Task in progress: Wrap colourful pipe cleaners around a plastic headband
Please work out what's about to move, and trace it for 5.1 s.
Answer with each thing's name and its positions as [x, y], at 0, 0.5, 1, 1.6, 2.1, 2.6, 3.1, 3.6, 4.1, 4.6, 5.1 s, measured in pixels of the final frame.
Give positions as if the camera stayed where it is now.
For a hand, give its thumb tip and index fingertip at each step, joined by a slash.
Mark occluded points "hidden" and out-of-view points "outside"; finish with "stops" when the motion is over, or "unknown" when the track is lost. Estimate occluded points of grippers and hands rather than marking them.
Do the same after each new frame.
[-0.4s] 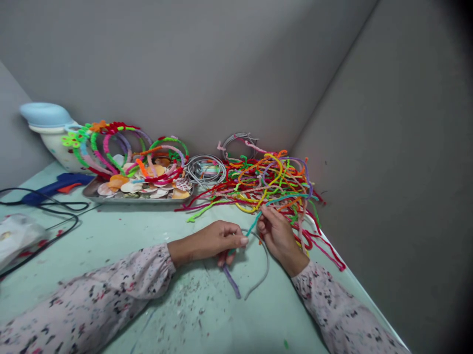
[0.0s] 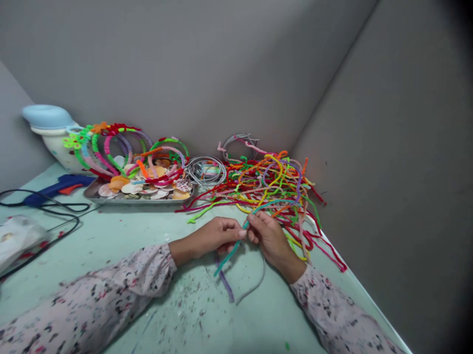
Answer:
teal pipe cleaner: [248, 222] [244, 229] [239, 238] [235, 244] [239, 250] [232, 256] [216, 253] [210, 251] [213, 242] [214, 252] [234, 264]
left hand: [247, 231]/[240, 241] [246, 236]/[233, 244] [247, 231]/[238, 240] [245, 234]/[233, 241] [248, 232]/[241, 243] [247, 237]/[234, 244] [237, 226]/[231, 237] [237, 227]/[229, 236] [235, 222]/[228, 232] [242, 231]/[233, 244] [251, 243]/[237, 252]
right hand: [250, 215]/[251, 225] [250, 216]/[251, 227] [242, 221]/[245, 231] [249, 216]/[249, 226] [245, 219]/[248, 231] [261, 208]/[256, 210] [274, 204]/[263, 209] [274, 204]/[270, 204] [269, 206]/[266, 207] [265, 207]/[259, 212] [260, 208]/[255, 214]

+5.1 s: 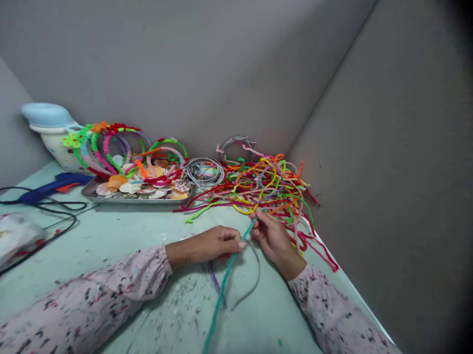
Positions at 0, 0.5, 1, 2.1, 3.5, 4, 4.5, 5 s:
teal pipe cleaner: [229, 265] [191, 264] [185, 269] [177, 277] [176, 279] [176, 278] [184, 276] [183, 278]
left hand: [246, 245]/[232, 254] [243, 234]/[236, 245] [243, 235]/[236, 242] [240, 231]/[233, 237] stops
right hand: [256, 211]/[251, 216] [250, 216]/[250, 213] [245, 221]/[244, 220] [245, 222]/[243, 226] [247, 219]/[243, 216] [247, 223]/[242, 222] [246, 224]/[243, 225] [244, 228]/[239, 229]

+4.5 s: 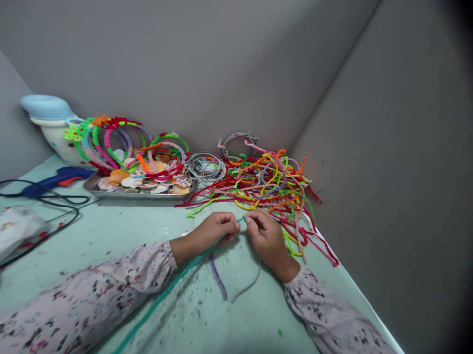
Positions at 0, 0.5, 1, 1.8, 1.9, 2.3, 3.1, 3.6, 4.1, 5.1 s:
teal pipe cleaner: [186, 269] [185, 271] [182, 270] [176, 271] [173, 272] [173, 272] [163, 267] [162, 265] stops
left hand: [240, 226]/[235, 233] [239, 224]/[237, 231] [239, 226]/[237, 233] [237, 225]/[236, 233] [237, 225]/[235, 234] [238, 224]/[235, 233] [235, 231]/[233, 237] [234, 230]/[232, 236] [233, 230]/[232, 236] [234, 234]/[230, 241]
right hand: [248, 219]/[244, 221] [245, 223]/[241, 225] [244, 226]/[241, 226] [245, 227]/[240, 227] [245, 226]/[240, 226] [245, 225]/[240, 224] [246, 231]/[241, 233] [246, 230]/[240, 230] [245, 231]/[238, 228] [245, 233]/[238, 237]

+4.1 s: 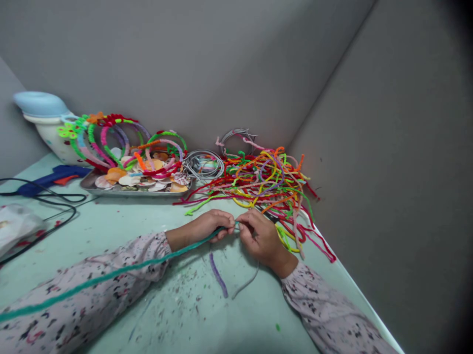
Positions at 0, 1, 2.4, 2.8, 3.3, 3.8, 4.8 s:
teal pipe cleaner: [160, 261] [160, 258] [189, 256] [198, 248] [199, 247] [202, 245] [234, 223]
left hand: [231, 226]/[230, 232] [232, 230]/[228, 237] [243, 225]/[239, 232] [242, 224]/[239, 231] [242, 223]/[238, 229] [241, 222]/[236, 228] [241, 220]/[239, 226]
right hand: [243, 227]/[236, 224] [243, 229]/[236, 233] [249, 208]/[249, 216] [260, 203]/[259, 210] [260, 202]/[258, 210] [250, 208]/[247, 218] [269, 198]/[266, 202]

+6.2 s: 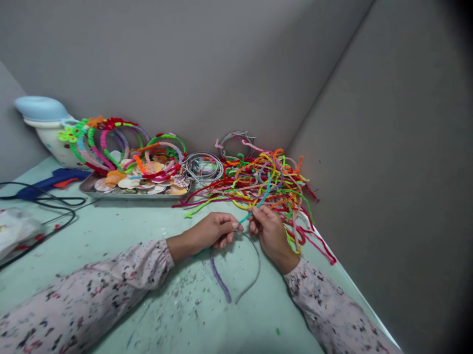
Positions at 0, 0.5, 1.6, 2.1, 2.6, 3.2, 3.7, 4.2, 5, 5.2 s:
teal pipe cleaner: [248, 216] [257, 211] [263, 207] [266, 207] [268, 207] [272, 204] [277, 200] [286, 198] [289, 203] [290, 203]
right hand: [254, 207]/[250, 213] [263, 203]/[263, 212] [260, 204]/[255, 207] [270, 199]/[261, 206] [278, 198]/[265, 205] [276, 197]/[265, 205] [294, 190]/[279, 193] [305, 181]/[298, 188] [342, 171]/[330, 177] [345, 172]/[338, 179]

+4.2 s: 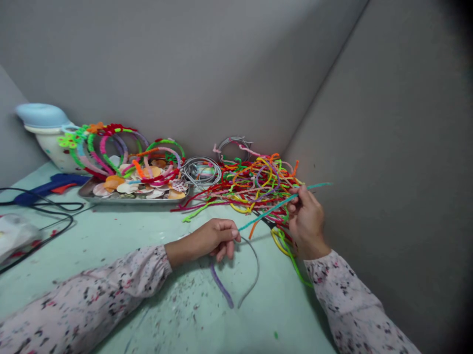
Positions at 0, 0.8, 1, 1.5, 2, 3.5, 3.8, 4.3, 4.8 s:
teal pipe cleaner: [282, 203] [285, 207] [287, 208] [289, 207] [261, 181] [291, 181] [291, 181] [303, 257] [290, 268]
grey headband partly wrapped in purple: [235, 268] [235, 269] [235, 269] [235, 269] [236, 269] [245, 240] [243, 239] [239, 233] [237, 241]
left hand: [242, 232]/[239, 243] [239, 233]/[238, 243] [241, 234]/[239, 243] [238, 235]/[240, 242] [235, 222]/[238, 227] [230, 214]/[231, 217] [234, 217]/[234, 221] [235, 215]/[239, 212] [237, 216]/[238, 220]
right hand: [301, 186]/[295, 192] [337, 175]/[326, 182] [340, 176]/[334, 184] [349, 175]/[334, 183] [288, 189]/[276, 191] [257, 210]/[259, 224] [256, 210]/[256, 222] [248, 225]/[246, 221] [247, 229]/[242, 226]

